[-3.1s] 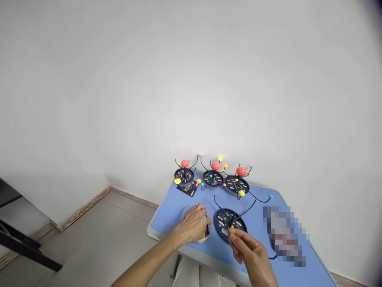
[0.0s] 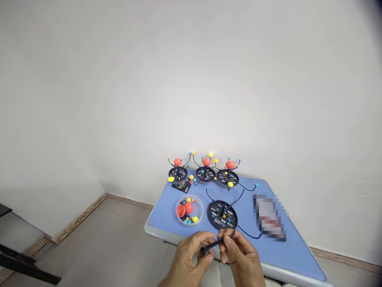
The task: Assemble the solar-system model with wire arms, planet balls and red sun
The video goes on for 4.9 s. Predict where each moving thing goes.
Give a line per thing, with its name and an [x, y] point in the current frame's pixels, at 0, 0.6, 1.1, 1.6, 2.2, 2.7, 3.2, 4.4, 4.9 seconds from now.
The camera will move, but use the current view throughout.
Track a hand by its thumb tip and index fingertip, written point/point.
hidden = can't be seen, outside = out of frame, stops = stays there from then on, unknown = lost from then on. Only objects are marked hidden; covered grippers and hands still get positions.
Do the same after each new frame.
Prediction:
curved black wire arm: [233, 234] [235, 237] [240, 242] [235, 242] [235, 238] [231, 233] [233, 243] [215, 233] [242, 233]
long black connector rod: [211, 246] [213, 248] [206, 247] [205, 244] [204, 241] [205, 237] [206, 233] [210, 232] [209, 237]
left hand: [209, 255]/[215, 238] [210, 260]/[211, 245] [197, 244]/[201, 244] [198, 242]/[200, 244] [196, 242]/[199, 241] unknown
right hand: [225, 235]/[223, 238] [228, 238]/[226, 241] [234, 243]/[231, 244] [230, 242]/[226, 244] [230, 238]/[227, 240] [233, 234]/[230, 232] [238, 245]/[234, 250] [214, 237]/[211, 240] [238, 232]/[235, 233]

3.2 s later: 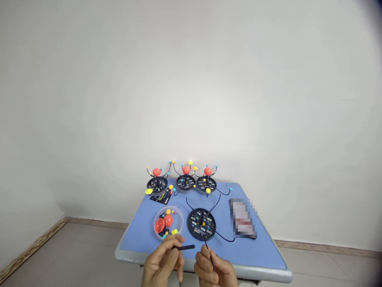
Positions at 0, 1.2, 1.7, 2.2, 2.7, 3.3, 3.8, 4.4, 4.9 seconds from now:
curved black wire arm: [209, 253] [193, 245] [217, 241] [215, 246] [216, 246] [213, 248] [214, 248] [213, 247] [210, 247]
long black connector rod: [183, 248] [188, 246] [187, 252] [188, 253] [191, 255] [189, 253] [188, 251] [189, 252] [190, 258]
left hand: [177, 247]/[182, 245] [188, 247]/[191, 245] [178, 253]/[181, 251] [180, 254]/[182, 253] [182, 257]/[186, 252] [180, 257]/[184, 253] [179, 254]/[183, 253] [179, 253]/[183, 253] [180, 264]/[185, 258]
right hand: [214, 254]/[210, 260] [192, 251]/[189, 255] [213, 240]/[211, 242] [211, 247]/[207, 258] [212, 249]/[208, 260] [211, 250]/[207, 258] [212, 251]/[208, 259] [210, 250]/[207, 259] [206, 248]/[202, 260]

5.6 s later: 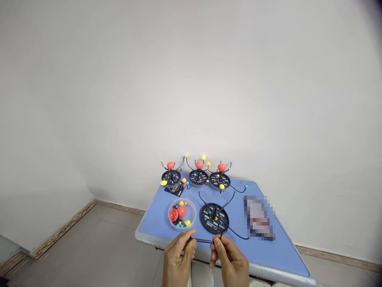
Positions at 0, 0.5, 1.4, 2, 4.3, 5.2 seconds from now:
curved black wire arm: [220, 238] [235, 215] [223, 219] [217, 222] [210, 224] [210, 224]
long black connector rod: [201, 241] [219, 220] [218, 209] [216, 208] [213, 214] [213, 214]
left hand: [195, 240]/[198, 234] [213, 219]/[218, 218] [217, 206]/[225, 206] [215, 203]/[222, 206] [175, 229]/[181, 224] [169, 234]/[175, 232]
right hand: [216, 237]/[212, 243] [228, 215]/[230, 221] [222, 216]/[216, 214] [217, 220]/[211, 216] unknown

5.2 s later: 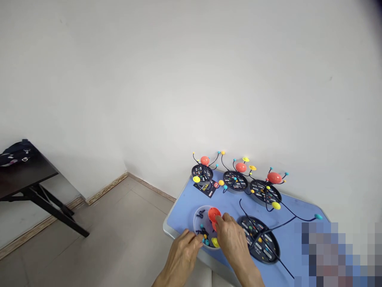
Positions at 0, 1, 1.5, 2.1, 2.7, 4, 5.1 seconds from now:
short black connector rod: hidden [218, 221] [216, 218] [239, 229] [241, 237] [247, 276] [239, 272]
short curved black wire arm: hidden hidden hidden hidden [215, 217] [232, 278] outside
left hand: [200, 240]/[206, 239] [197, 223]/[201, 232] [199, 226]/[202, 234] [201, 226]/[203, 233] [209, 217]/[214, 220] [238, 267]/[235, 251] [241, 267]/[244, 268]
right hand: [225, 224]/[217, 223] [221, 223]/[219, 231] [219, 222]/[216, 225] [240, 234]/[238, 234] [247, 240]/[237, 227] [252, 280]/[245, 265] outside

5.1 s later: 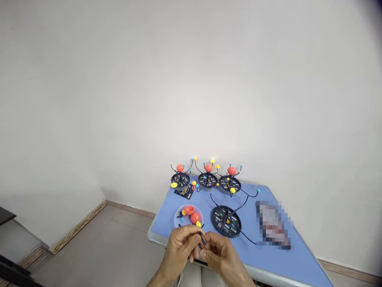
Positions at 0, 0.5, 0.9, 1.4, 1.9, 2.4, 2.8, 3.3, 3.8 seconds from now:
short black connector rod: [202, 239] [197, 242] [206, 246] [209, 251] [212, 252] [215, 254] [216, 255] [218, 260] [227, 251]
short curved black wire arm: [201, 254] [224, 238] [230, 254] [235, 256] [238, 258] [237, 258] [238, 258] [238, 260] [246, 255]
left hand: [202, 234]/[207, 237] [199, 237]/[201, 240] [205, 246]/[209, 242] [207, 249]/[210, 245] [213, 253]/[213, 248] [215, 254]/[216, 249] [214, 257]/[217, 250] [217, 259]/[220, 254] [227, 254]/[229, 244]
right hand: [198, 250]/[201, 254] [222, 240]/[222, 252] [221, 255]/[222, 256] [230, 257]/[224, 257] [232, 256]/[229, 259] [230, 256]/[229, 261] [230, 256]/[228, 262] [229, 259]/[229, 264] [238, 253]/[238, 258]

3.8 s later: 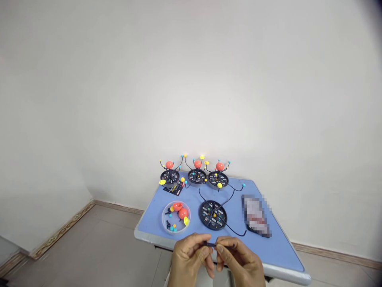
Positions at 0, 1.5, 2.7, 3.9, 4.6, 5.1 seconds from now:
short black connector rod: [209, 244] [217, 203] [216, 203] [219, 209] stops
short curved black wire arm: [226, 246] [229, 203] [227, 205] [228, 209] stops
left hand: [208, 247]/[212, 238] [215, 204]/[219, 205] [215, 206]/[218, 205] [214, 210]/[217, 211] [176, 204]/[178, 206] [161, 218]/[167, 218]
right hand: [218, 245]/[218, 250] [221, 201]/[223, 203] [221, 202]/[221, 202] [232, 208]/[228, 202] [232, 223]/[230, 218] [176, 212]/[172, 219]

